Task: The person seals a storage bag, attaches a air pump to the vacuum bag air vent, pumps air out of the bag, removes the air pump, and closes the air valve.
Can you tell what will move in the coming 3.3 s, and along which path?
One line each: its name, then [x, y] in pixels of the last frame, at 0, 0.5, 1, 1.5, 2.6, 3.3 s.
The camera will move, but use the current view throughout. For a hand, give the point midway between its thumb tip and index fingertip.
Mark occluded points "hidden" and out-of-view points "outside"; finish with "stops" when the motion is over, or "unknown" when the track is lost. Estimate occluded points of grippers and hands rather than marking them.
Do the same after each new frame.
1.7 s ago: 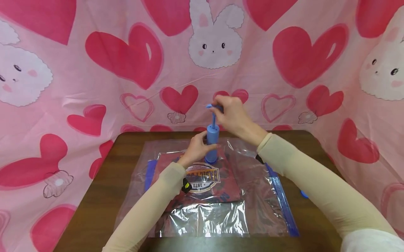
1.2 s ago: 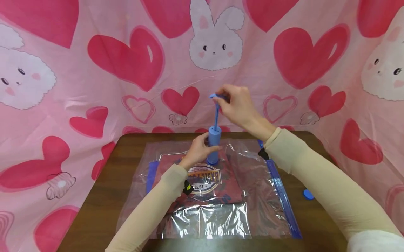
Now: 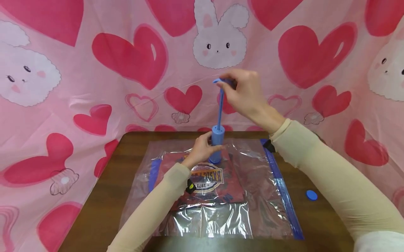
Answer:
right hand: [216, 83] [215, 122] [221, 88] [216, 119] [215, 123] [221, 76]

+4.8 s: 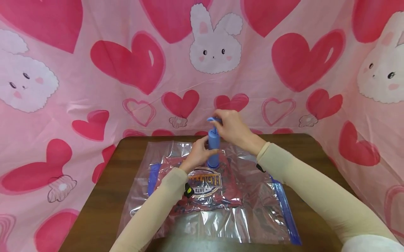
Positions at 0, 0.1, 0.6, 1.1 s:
right hand: [211, 119] [210, 126] [211, 111] [212, 90]

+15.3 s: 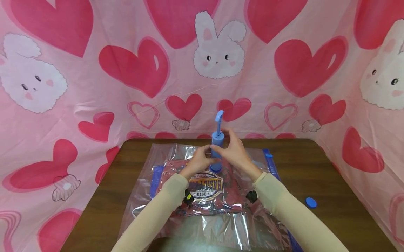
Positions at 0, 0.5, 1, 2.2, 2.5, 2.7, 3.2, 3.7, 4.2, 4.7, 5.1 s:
blue hand air pump: [218, 143] [218, 143] [218, 143] [221, 142] [226, 142] [230, 141] [240, 142] [248, 142] [258, 140] [266, 140] [270, 142]
left hand: [219, 154] [219, 153] [219, 155] [216, 155] [210, 156] [205, 159] [189, 165] [169, 163] [154, 166] [143, 168] [140, 169]
right hand: [217, 138] [218, 137] [215, 139] [220, 138] [226, 137] [229, 137] [241, 136] [250, 137] [260, 136] [268, 136] [273, 137]

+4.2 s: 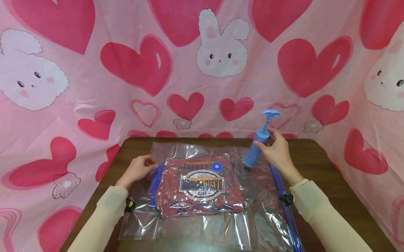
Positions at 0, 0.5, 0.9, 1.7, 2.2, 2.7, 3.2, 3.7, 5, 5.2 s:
blue hand air pump: [260, 140] [268, 140] [272, 142] [284, 143] [295, 144] [303, 145] stops
left hand: [155, 165] [144, 166] [141, 168] [140, 171] [139, 173] [138, 174] [138, 175] [138, 174] [158, 170] [162, 171]
right hand: [262, 135] [271, 136] [275, 137] [288, 139] [299, 140] [309, 141] [305, 141] [304, 142] [310, 203] [309, 206]

